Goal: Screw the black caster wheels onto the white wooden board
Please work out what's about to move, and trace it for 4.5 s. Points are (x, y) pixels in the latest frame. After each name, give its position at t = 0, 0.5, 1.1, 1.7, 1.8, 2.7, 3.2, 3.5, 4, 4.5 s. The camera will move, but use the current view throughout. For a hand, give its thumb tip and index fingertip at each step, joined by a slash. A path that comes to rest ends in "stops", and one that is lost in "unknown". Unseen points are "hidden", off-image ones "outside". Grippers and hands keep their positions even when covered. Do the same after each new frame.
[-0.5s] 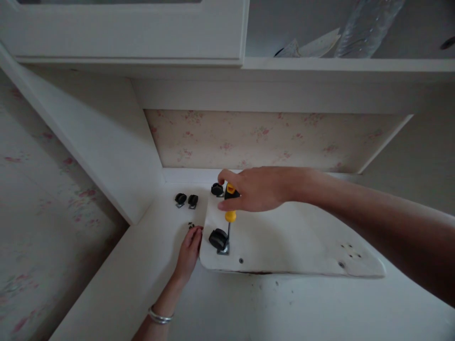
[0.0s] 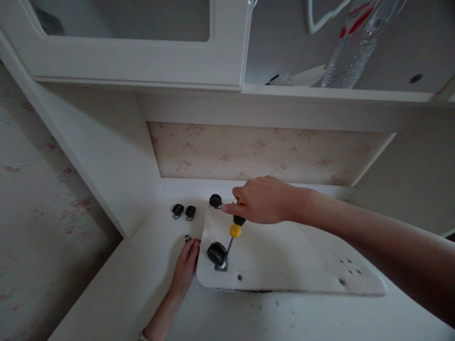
yellow and black screwdriver: (237, 226) (236, 233) (233, 233) (237, 233) (239, 232) (237, 233) stops
right hand: (228, 212)/(238, 205) (227, 218)/(235, 208) (227, 222)/(234, 211) (229, 222)/(234, 210) (232, 214)/(244, 210) (230, 227)/(237, 211) (230, 226)/(241, 211) (230, 223)/(243, 211) (232, 227)/(243, 214) (232, 228)/(247, 214)

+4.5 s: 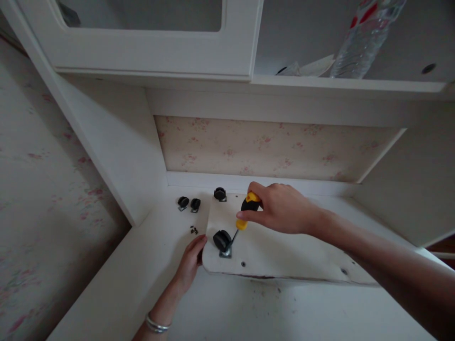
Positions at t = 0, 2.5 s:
left hand: (207, 238)/(210, 239) (174, 233)/(174, 232)

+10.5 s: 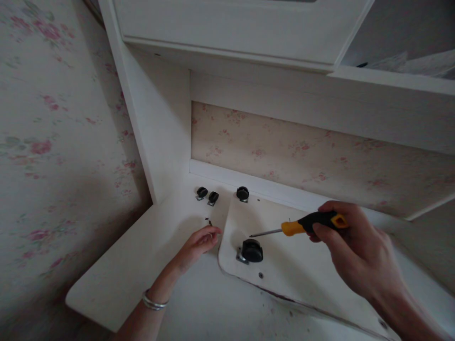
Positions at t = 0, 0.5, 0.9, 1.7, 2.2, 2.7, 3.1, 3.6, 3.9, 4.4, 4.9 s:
yellow and black screwdriver: (299, 226) (253, 217) (247, 218) (246, 219) (249, 216) (252, 215) (251, 216) (255, 221) (254, 221) (255, 218) (257, 222)
small dark screw: (251, 236) (239, 249) (238, 250) (240, 252) hidden hidden hidden hidden hidden hidden hidden
left hand: (218, 239)/(221, 234) (220, 241)/(223, 236) (220, 242)/(223, 237) (219, 240)/(222, 236) (257, 228)/(251, 216) (259, 228)/(256, 222) (259, 227)/(261, 213) (261, 235)/(260, 220) (258, 232)/(259, 220) (257, 227)/(262, 222) (262, 232)/(264, 218)
right hand: (317, 220)/(318, 212) (259, 204)/(255, 196) (250, 204)/(246, 196) (240, 199)/(250, 195) unknown

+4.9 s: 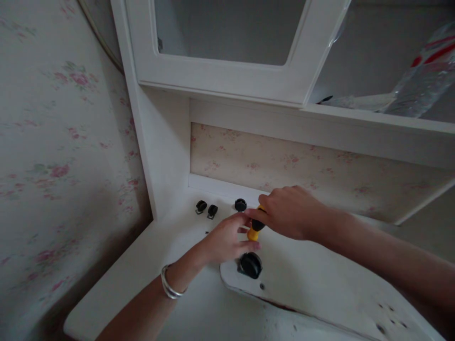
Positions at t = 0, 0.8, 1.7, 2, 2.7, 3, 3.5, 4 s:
yellow and black screwdriver: (255, 231) (258, 231) (259, 234) (253, 231) (248, 230) (248, 230) (246, 230) (241, 233)
left hand: (260, 241)/(261, 228) (258, 235)/(262, 232) (220, 248)/(218, 244) (221, 256)/(219, 251) stops
right hand: (250, 211)/(267, 214) (250, 213)/(269, 214) (266, 226)/(257, 219) (259, 220)/(256, 216) (254, 219)/(253, 216) (254, 221)/(253, 219) (249, 218)/(249, 217) (238, 227)/(250, 218)

